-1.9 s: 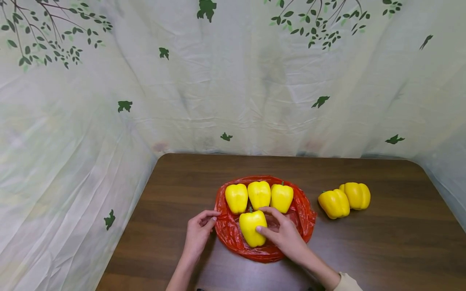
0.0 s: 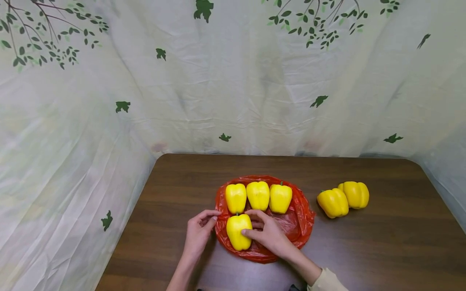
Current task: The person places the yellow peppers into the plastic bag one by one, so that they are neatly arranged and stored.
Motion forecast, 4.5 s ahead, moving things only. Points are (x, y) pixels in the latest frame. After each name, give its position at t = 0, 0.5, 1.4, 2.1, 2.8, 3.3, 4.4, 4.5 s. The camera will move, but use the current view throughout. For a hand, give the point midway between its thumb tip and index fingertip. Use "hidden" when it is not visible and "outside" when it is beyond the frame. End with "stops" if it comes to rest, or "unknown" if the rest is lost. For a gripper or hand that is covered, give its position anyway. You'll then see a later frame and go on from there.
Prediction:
right hand: (236, 221) (238, 222) (263, 227) (290, 225) (315, 218) (327, 211) (327, 199) (328, 198)

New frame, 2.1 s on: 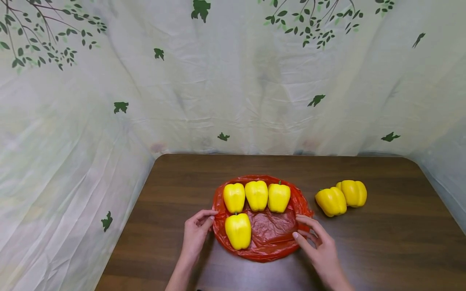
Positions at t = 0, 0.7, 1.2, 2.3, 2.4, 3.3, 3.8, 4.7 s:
right hand: (288, 223) (313, 216) (325, 210) (325, 197) (326, 196) (324, 196) (324, 195) (323, 199)

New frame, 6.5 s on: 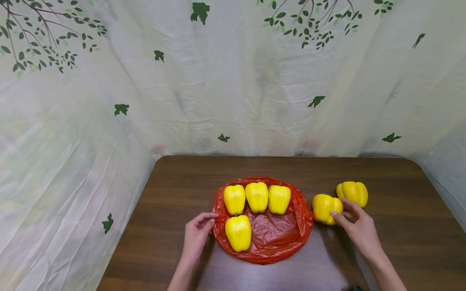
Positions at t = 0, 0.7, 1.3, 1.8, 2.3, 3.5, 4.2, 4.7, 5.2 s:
yellow bell pepper: (328, 209) (326, 205) (324, 204) (318, 204) (309, 207) (285, 220) (277, 225) (272, 227) (267, 229)
right hand: (328, 203) (328, 200) (327, 198) (321, 199) (312, 201) (286, 213) (277, 217) (272, 218) (266, 221)

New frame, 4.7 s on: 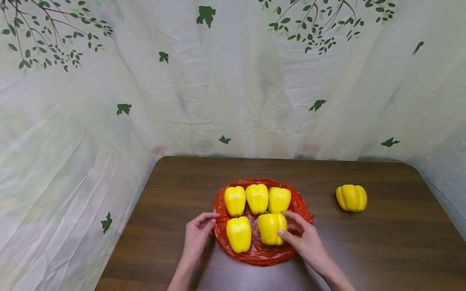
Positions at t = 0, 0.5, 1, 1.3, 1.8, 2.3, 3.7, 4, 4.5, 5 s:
yellow bell pepper: (272, 229) (268, 231) (264, 232) (263, 233) stops
right hand: (272, 220) (266, 222) (263, 224) (261, 224) (259, 227) (259, 228) (292, 217) (303, 213) (319, 206) (329, 201)

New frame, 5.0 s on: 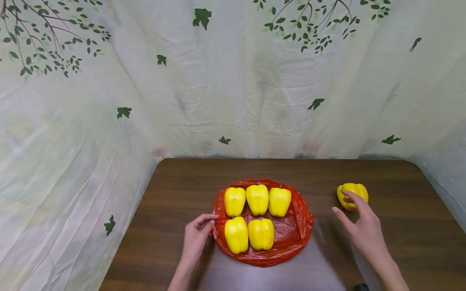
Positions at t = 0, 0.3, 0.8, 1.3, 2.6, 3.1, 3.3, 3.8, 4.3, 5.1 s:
yellow bell pepper: (353, 196) (353, 196) (353, 196) (353, 196) (352, 197) (350, 199) (350, 199) (348, 203) (344, 203) (336, 205)
right hand: (330, 200) (337, 198) (347, 192) (349, 189) (349, 192) (348, 195) (348, 196) (347, 198) (344, 198) (338, 199)

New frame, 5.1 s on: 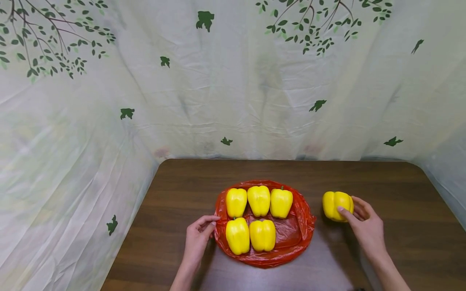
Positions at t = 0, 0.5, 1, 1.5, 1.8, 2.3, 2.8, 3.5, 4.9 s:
yellow bell pepper: (338, 206) (331, 209) (324, 215) (319, 220) (316, 223) (308, 224) (303, 226) (297, 228) (290, 230)
right hand: (340, 201) (334, 203) (328, 208) (322, 213) (318, 214) (310, 215) (306, 217) (297, 218) (286, 221)

